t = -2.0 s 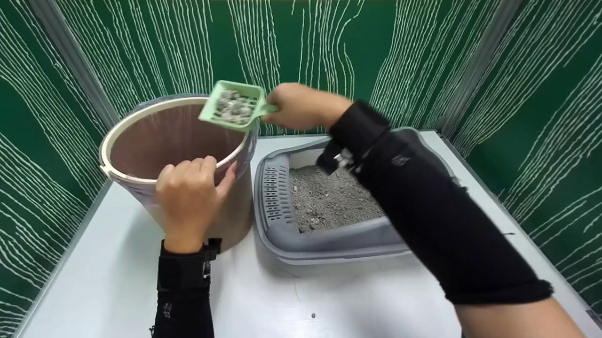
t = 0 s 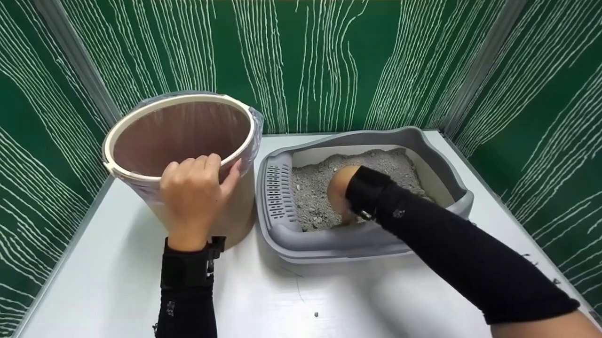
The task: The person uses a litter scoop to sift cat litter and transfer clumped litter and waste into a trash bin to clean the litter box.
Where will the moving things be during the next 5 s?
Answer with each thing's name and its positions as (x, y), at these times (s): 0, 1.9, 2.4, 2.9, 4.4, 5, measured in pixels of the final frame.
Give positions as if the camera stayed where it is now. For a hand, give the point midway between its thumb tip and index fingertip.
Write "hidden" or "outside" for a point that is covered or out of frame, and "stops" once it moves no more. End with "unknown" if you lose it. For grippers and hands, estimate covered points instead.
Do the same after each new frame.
light green slotted litter scoop: hidden (322, 183) (329, 165) (328, 166) hidden (322, 164)
right hand: (364, 214) (346, 189) stops

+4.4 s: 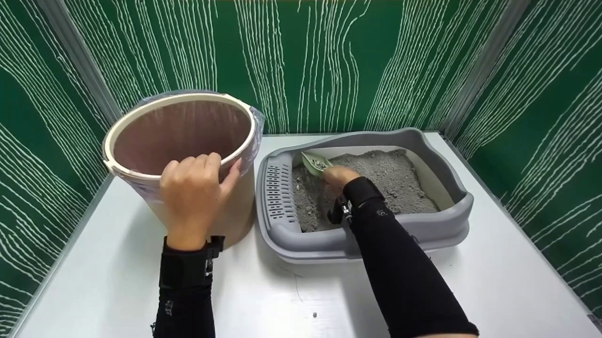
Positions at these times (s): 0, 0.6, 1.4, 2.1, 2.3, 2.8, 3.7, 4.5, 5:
light green slotted litter scoop: hidden (322, 164) (317, 162) (329, 141) (309, 106) (236, 104) (215, 100) (358, 167) (356, 170)

